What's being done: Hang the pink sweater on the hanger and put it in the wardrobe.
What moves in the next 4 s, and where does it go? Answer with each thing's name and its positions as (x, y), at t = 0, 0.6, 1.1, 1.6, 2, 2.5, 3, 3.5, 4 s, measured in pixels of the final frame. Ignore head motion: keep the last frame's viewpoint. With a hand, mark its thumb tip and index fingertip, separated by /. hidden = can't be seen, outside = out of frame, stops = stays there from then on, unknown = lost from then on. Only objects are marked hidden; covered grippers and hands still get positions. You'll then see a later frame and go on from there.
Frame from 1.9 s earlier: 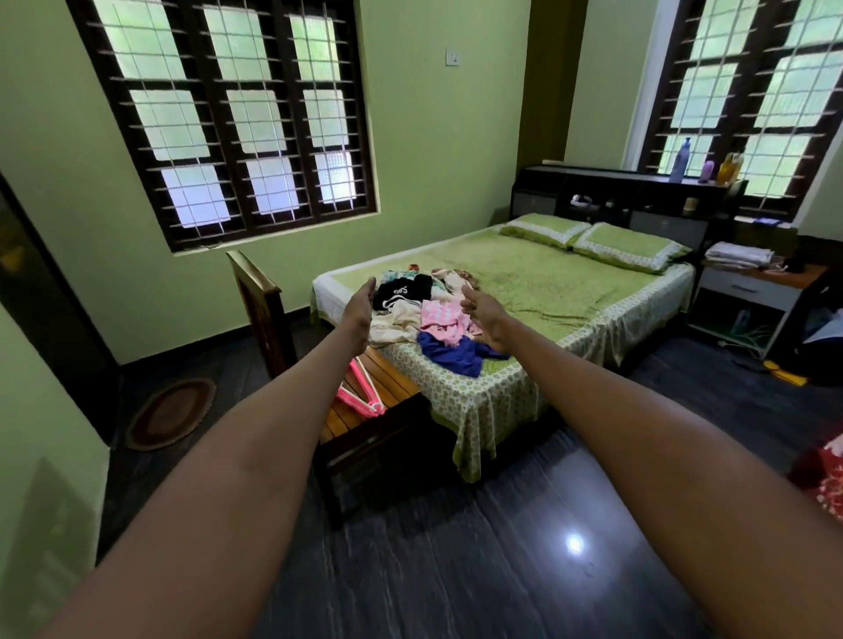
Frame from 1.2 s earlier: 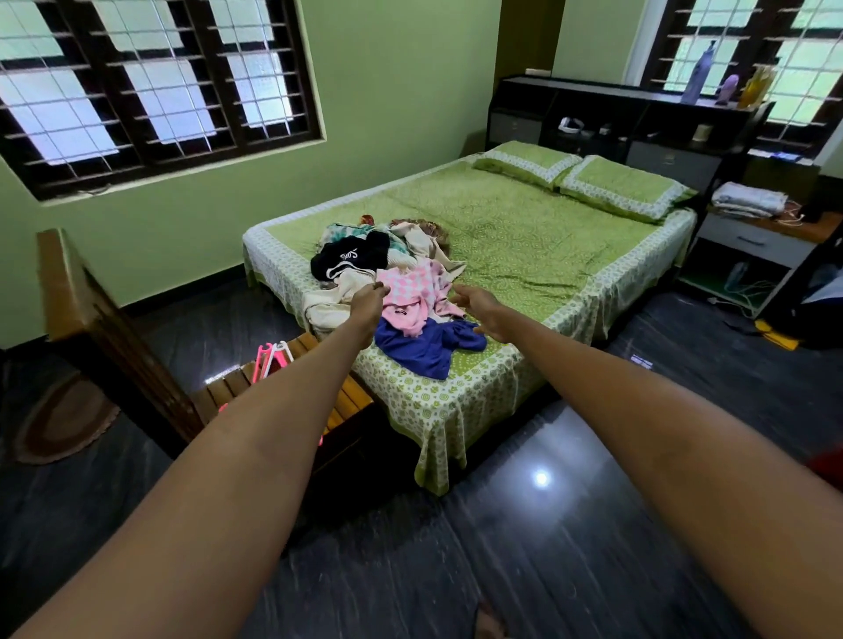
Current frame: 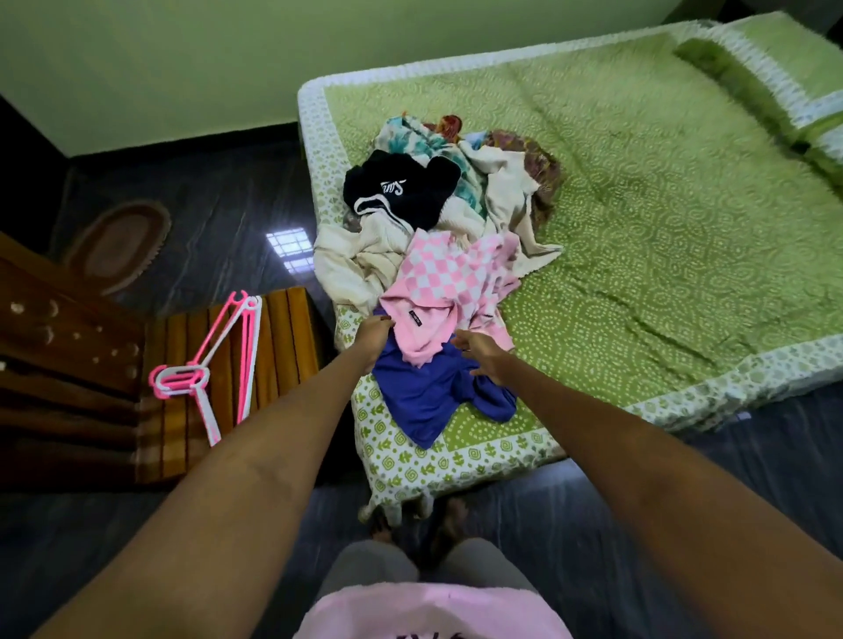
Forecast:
white plastic hanger: (224, 369) (224, 369) (224, 369) (224, 369) (227, 372) (219, 373) (311, 325) (429, 350) (470, 330)
left hand: (392, 326)/(397, 326) (400, 338)/(406, 336) (395, 347)/(399, 345) (267, 377)/(267, 378) (209, 417)/(195, 422) (190, 410)/(186, 410) (261, 344)/(263, 343) (384, 343)/(388, 340) (415, 353)/(404, 354)
right hand: (455, 331)/(450, 345) (440, 361)/(429, 355) (420, 380)/(424, 377) (297, 375)/(299, 383) (239, 380)/(248, 375) (232, 381)/(237, 383) (310, 325)/(338, 328) (433, 330)/(441, 318) (457, 310)/(453, 307)

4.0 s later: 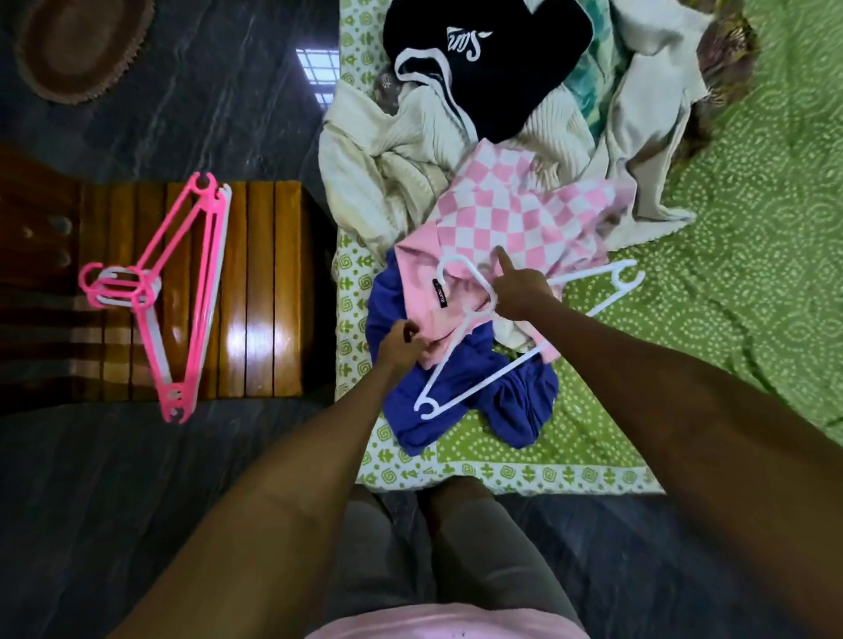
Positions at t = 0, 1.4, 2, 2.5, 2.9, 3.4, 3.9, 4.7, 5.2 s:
pink and white checkered sweater: (507, 231) (478, 304) (469, 327) (466, 323) (461, 327) (462, 379) (472, 330) (472, 333) (481, 329)
white plastic hanger: (514, 323) (457, 377) (550, 323) (581, 286) (576, 306) (576, 306) (576, 306) (581, 303) (631, 301)
left hand: (427, 343)/(413, 334) (377, 282)/(379, 277) (345, 259)/(355, 282) (356, 292)/(357, 276) (360, 295)/(368, 294) (408, 339)/(393, 348) (422, 246)/(418, 259) (428, 254)/(417, 264) (425, 264)/(431, 265)
right hand: (505, 297)/(500, 285) (444, 373)/(470, 371) (560, 267)/(561, 305) (610, 262)/(587, 289) (504, 282)/(536, 267) (478, 378)/(485, 393) (534, 322)/(545, 312) (607, 278)/(598, 297) (624, 293)/(617, 288)

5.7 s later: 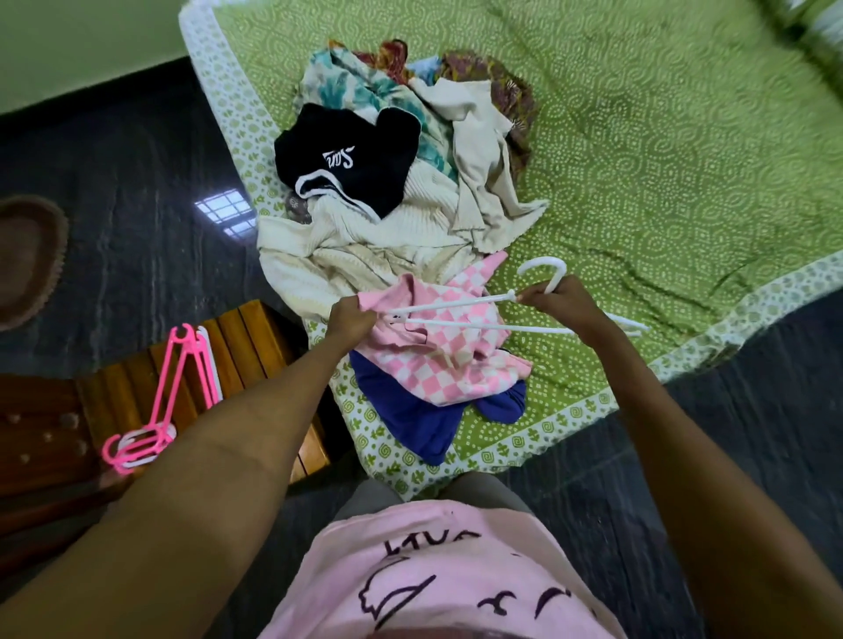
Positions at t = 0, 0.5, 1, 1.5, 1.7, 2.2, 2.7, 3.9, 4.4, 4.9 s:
pink and white checkered sweater: (441, 340) (444, 344) (445, 347) (435, 338) (420, 318) (399, 311) (411, 288) (439, 285) (436, 302) (417, 305)
white plastic hanger: (516, 307) (500, 299) (481, 297) (472, 274) (441, 207) (456, 185) (420, 157) (533, 148) (550, 207) (516, 262)
left hand: (369, 314)/(367, 314) (374, 300)/(376, 305) (387, 282)/(395, 296) (412, 265)/(393, 298) (380, 203)/(353, 239) (378, 190)/(348, 223) (333, 180)/(328, 222) (406, 212)/(403, 220) (439, 223)/(416, 232) (375, 209)/(378, 214)
right hand: (522, 298)/(515, 298) (493, 285)/(491, 287) (457, 288)/(464, 292) (441, 242)/(448, 245) (550, 160)/(568, 158) (403, 243)/(405, 236) (514, 175)/(488, 167) (652, 129)/(601, 145) (559, 187)/(587, 149) (550, 235)/(542, 244)

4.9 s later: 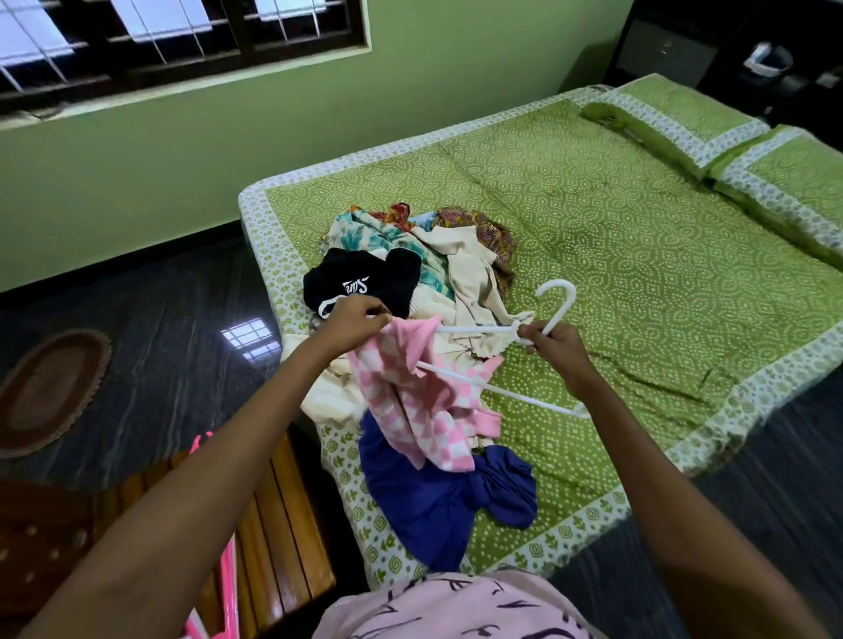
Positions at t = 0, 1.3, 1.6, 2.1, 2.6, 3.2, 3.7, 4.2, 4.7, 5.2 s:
pink and white checkered sweater: (421, 393) (408, 373) (405, 374) (393, 359) (390, 348) (389, 342) (379, 343) (385, 351) (384, 356) (363, 356)
white plastic hanger: (501, 353) (564, 283) (518, 352) (495, 379) (486, 360) (473, 327) (472, 327) (461, 330) (447, 312) (420, 303)
left hand: (387, 316)/(389, 321) (382, 297)/(366, 318) (386, 298)/(387, 302) (397, 274)/(397, 276) (418, 273)/(398, 262) (407, 253)/(375, 249) (389, 244)/(366, 239) (451, 283)/(422, 284) (445, 281)/(411, 293) (385, 259)/(363, 299)
right hand: (526, 331)/(520, 338) (579, 300)/(589, 305) (551, 353)/(550, 365) (530, 377)/(525, 382) (518, 350)/(515, 354) (506, 308)/(505, 327) (507, 307)/(505, 325) (480, 303)/(475, 307) (451, 279)/(450, 283) (426, 359)/(448, 344)

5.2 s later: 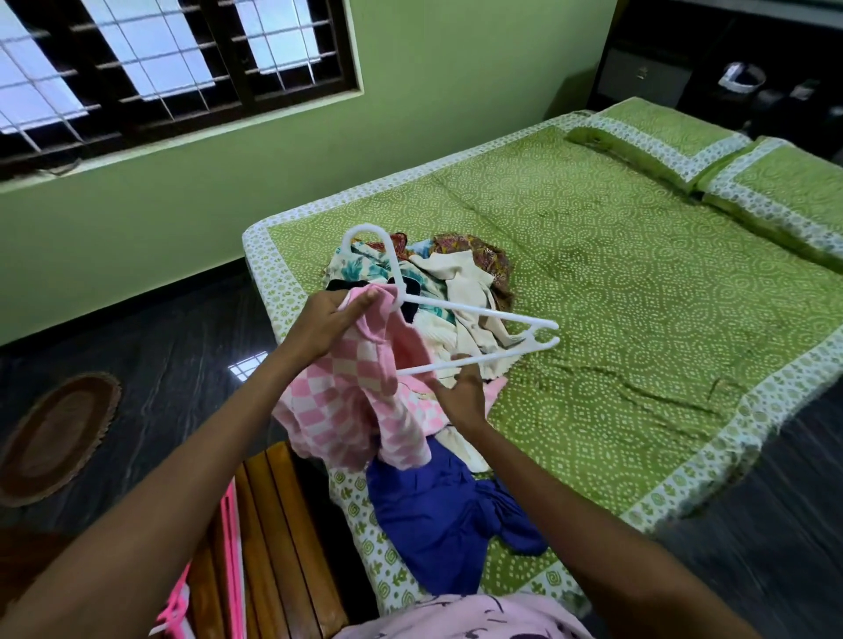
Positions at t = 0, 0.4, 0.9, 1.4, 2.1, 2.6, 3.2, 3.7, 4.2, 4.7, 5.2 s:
pink and white checkered sweater: (362, 385) (366, 405) (363, 406) (366, 412) (361, 400) (374, 379) (383, 403) (412, 398) (427, 400) stops
white plastic hanger: (415, 329) (368, 344) (355, 360) (344, 349) (372, 344) (385, 333) (387, 349) (410, 334) (424, 331) (431, 337) (430, 350)
left hand: (379, 289)/(360, 328) (329, 300)/(290, 343) (318, 321)/(285, 360) (296, 315)/(280, 354) (348, 315)/(320, 347) (341, 285)/(325, 331) (335, 309)/(343, 324) (388, 329)/(361, 296) (398, 343)/(379, 296) (367, 316)/(368, 308) (332, 321)/(345, 320)
right hand: (426, 384)/(447, 368) (434, 353)/(425, 355) (471, 341)/(486, 348) (470, 358)/(479, 356) (433, 330)/(439, 332) (430, 335)/(450, 326) (446, 325)/(452, 308) (458, 340)/(471, 337) (474, 341)/(480, 333) (479, 347)/(492, 348) (484, 357)/(490, 342)

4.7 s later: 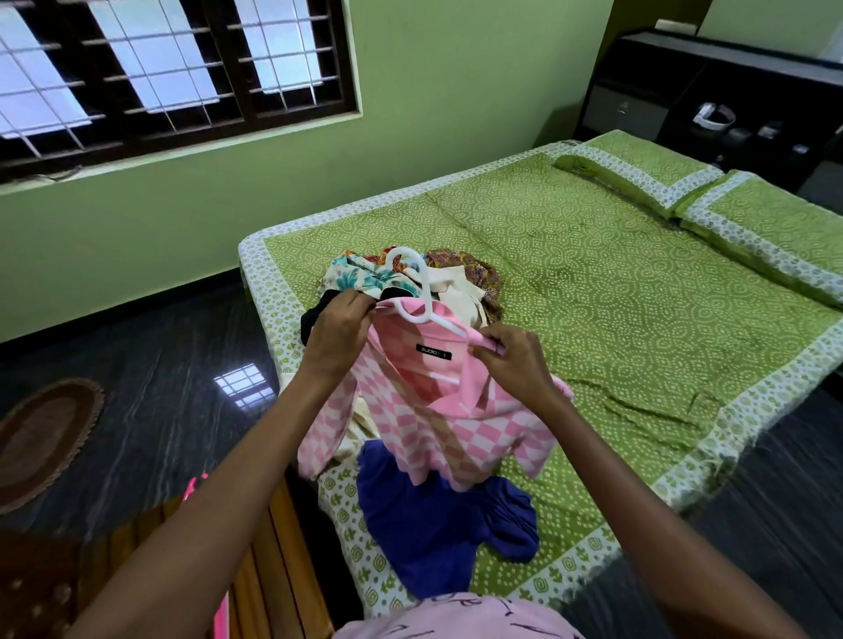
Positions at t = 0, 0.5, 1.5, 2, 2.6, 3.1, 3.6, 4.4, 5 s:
pink and white checkered sweater: (428, 406) (426, 400) (429, 424) (418, 408) (404, 370) (419, 339) (417, 340) (439, 320) (447, 373)
white plastic hanger: (428, 337) (427, 348) (424, 357) (425, 338) (407, 286) (409, 249) (417, 248) (455, 228) (470, 265)
left hand: (368, 316)/(369, 309) (335, 319)/(347, 318) (418, 280)/(391, 298) (422, 253)/(401, 275) (422, 176)/(404, 204) (425, 121)/(409, 150) (436, 130)/(426, 161) (490, 103)/(459, 128) (410, 268)/(387, 262)
right hand: (473, 347)/(485, 348) (478, 356)/(483, 343) (471, 356)/(473, 340) (476, 318)/(485, 331) (505, 273)/(511, 265) (539, 365)/(538, 346) (529, 427)/(541, 416) (444, 177)/(469, 152) (498, 140)/(525, 168)

